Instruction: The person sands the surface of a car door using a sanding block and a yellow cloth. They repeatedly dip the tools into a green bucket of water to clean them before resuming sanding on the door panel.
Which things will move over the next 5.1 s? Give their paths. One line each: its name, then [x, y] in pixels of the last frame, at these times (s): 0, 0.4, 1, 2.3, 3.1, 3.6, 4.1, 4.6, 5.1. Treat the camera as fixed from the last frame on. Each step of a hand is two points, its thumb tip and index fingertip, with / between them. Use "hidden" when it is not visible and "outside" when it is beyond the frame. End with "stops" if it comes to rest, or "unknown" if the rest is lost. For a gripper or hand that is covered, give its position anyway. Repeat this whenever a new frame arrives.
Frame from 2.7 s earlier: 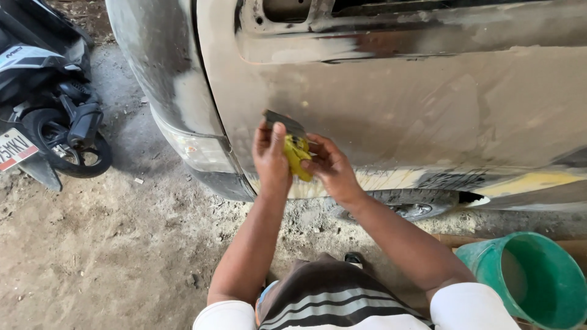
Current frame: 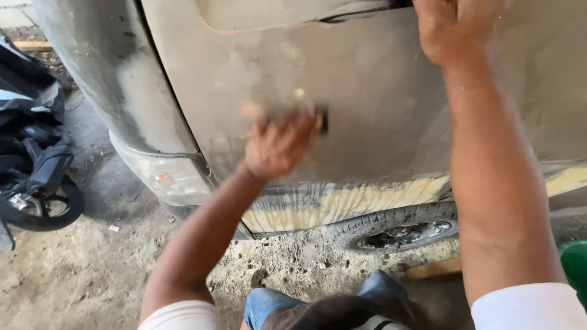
black sanding block: [310, 120] [304, 62] [319, 70] [293, 170] [304, 75] [327, 61] [344, 70] [357, 95] [361, 105]
yellow cloth: hidden outside outside [379, 91] [376, 88] [376, 90] [406, 81] [423, 79] [424, 84]
left hand: [308, 133]/[318, 121] [303, 96]/[316, 76] [317, 110]/[332, 87] [288, 168]/[301, 163] [296, 101]/[305, 83] [315, 99]/[327, 79] [333, 103]/[348, 85] [345, 110]/[362, 92] [348, 110]/[366, 94]
right hand: outside/[427, 11] outside [423, 0]/outside [371, 102]/[371, 94] [372, 101]/[374, 87] [371, 106]/[372, 92] [405, 91]/[411, 74] [421, 86]/[431, 69] [424, 88]/[432, 73]

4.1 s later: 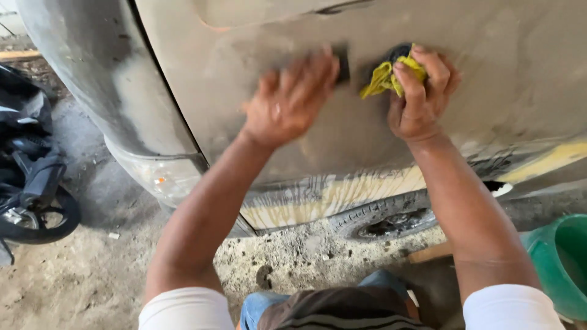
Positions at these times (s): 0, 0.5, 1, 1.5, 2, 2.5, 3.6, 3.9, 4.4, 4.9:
black sanding block: [332, 67] [347, 92] [352, 101] [358, 127] [354, 150] [345, 164] [307, 167] [274, 51] [251, 55] [221, 58]
yellow cloth: [394, 73] [411, 71] [413, 76] [416, 72] [417, 74] [420, 75] [437, 72] [442, 69] [444, 70] [449, 65]
left hand: [324, 101]/[337, 82] [336, 107]/[351, 88] [339, 107]/[356, 90] [342, 129]/[357, 120] [346, 149]/[360, 139] [338, 159]/[354, 153] [305, 164]/[316, 158] [275, 97]/[272, 69] [251, 88]/[246, 58] [227, 91]/[217, 67]
right hand: [394, 84]/[399, 67] [410, 78]/[419, 60] [413, 80]/[420, 64] [411, 84]/[420, 65] [416, 86]/[425, 69] [419, 86]/[429, 67] [435, 87]/[449, 63] [441, 83]/[456, 59] [440, 82]/[457, 60] [449, 81]/[461, 61]

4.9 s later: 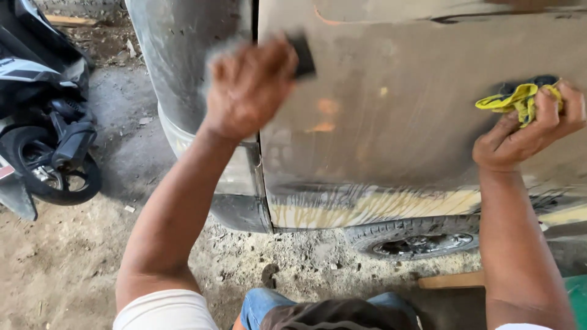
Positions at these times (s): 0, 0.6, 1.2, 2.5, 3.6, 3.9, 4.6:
black sanding block: [293, 57] [292, 74] [295, 72] [373, 178] [400, 179] [460, 61] [338, 165]
yellow cloth: [519, 98] [529, 100] [532, 101] [513, 100] [503, 107] [504, 104] [381, 157]
left hand: [290, 90]/[289, 65] [286, 100]/[288, 75] [287, 100]/[289, 74] [368, 184]/[385, 172] [391, 184]/[405, 174] [433, 101]/[459, 76] [337, 167]/[343, 163]
right hand: [515, 114]/[534, 96] [524, 113]/[552, 92] [528, 114]/[553, 94] [509, 115]/[529, 95] [499, 121]/[515, 103] [492, 115]/[515, 102] [387, 152]/[388, 150]

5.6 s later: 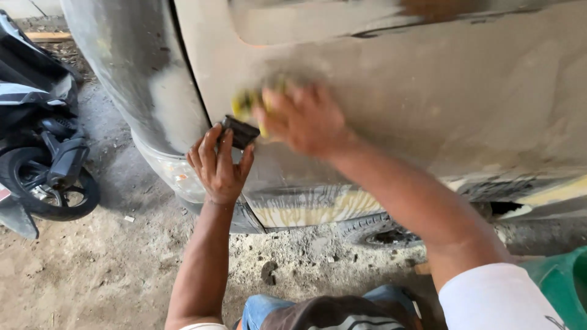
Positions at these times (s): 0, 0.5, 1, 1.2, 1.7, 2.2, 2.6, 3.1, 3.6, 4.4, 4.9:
black sanding block: [239, 132] [225, 134] [205, 136] [251, 110] [299, 64] [285, 67] [315, 61] [430, 34] [423, 38] [350, 41] [334, 35]
yellow cloth: [259, 104] [226, 43] [304, 110] [324, 127] [339, 171] [335, 153] [362, 162] [549, 26] [586, 9] [585, 9] [580, 5]
left hand: [252, 140]/[230, 128] [241, 141]/[217, 131] [224, 147]/[191, 134] [266, 125]/[234, 106] [316, 83]/[287, 58] [303, 85]/[270, 61] [331, 78]/[302, 51] [426, 58]/[437, 24] [410, 71]/[434, 32] [368, 67]/[374, 29] [350, 61]/[344, 28]
right hand: [275, 112]/[266, 103] [254, 74]/[240, 51] [286, 196]/[283, 193] [339, 135]/[336, 118] [349, 181]/[336, 177] [343, 143]/[327, 114] [363, 153]/[351, 129] [526, 33]/outside [574, 8]/outside [575, 3]/outside [573, 3]/outside

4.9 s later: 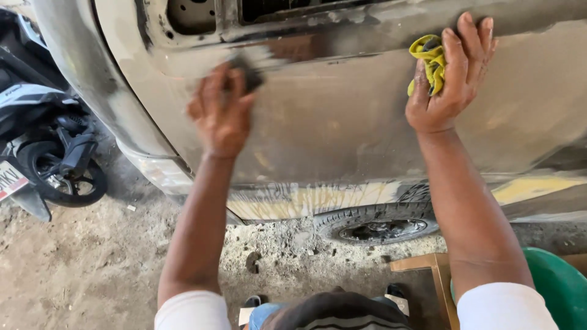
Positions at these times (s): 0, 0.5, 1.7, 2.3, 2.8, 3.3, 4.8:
black sanding block: [241, 76] [338, 124] [327, 177] [321, 175] [315, 172] [337, 134] [333, 102]
yellow cloth: [428, 63] [429, 64] [431, 66] [396, 89] [392, 93] stops
left hand: [259, 95]/[248, 72] [327, 135]/[339, 125] [324, 179]/[335, 175] [318, 182]/[326, 177] [309, 179]/[321, 174] [329, 141]/[340, 132] [326, 116]/[331, 100]
right hand: [422, 61]/[444, 33] [421, 63]/[446, 37] [424, 66]/[440, 51] [385, 82]/[400, 81] [380, 89]/[395, 86] [380, 91]/[394, 88] [383, 92]/[393, 89]

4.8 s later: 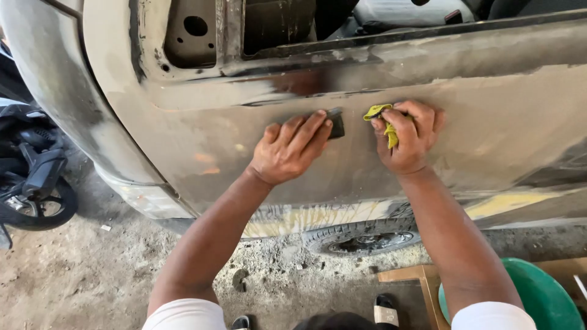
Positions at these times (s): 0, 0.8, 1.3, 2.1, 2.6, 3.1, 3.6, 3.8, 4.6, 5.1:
black sanding block: [327, 126] [309, 195] [314, 189] [253, 165] [247, 169] [263, 183] [329, 198] [402, 196] [479, 230] [424, 243]
yellow cloth: [383, 121] [382, 118] [378, 111] [291, 116] [294, 215] [299, 205] [350, 215] [410, 222] [481, 251] [403, 263]
left hand: [320, 140]/[325, 125] [303, 202]/[317, 199] [307, 197]/[320, 191] [254, 173]/[246, 163] [250, 174]/[238, 167] [273, 185]/[250, 175] [337, 205]/[329, 196] [407, 204]/[399, 191] [480, 232]/[476, 226] [424, 243]/[422, 234]
right hand: [377, 117]/[387, 114] [374, 114]/[385, 111] [365, 105]/[377, 99] [281, 128]/[291, 121] [303, 216]/[300, 216] [292, 198]/[287, 191] [346, 204]/[344, 193] [412, 208]/[408, 202] [492, 240]/[486, 239] [415, 260]/[413, 260]

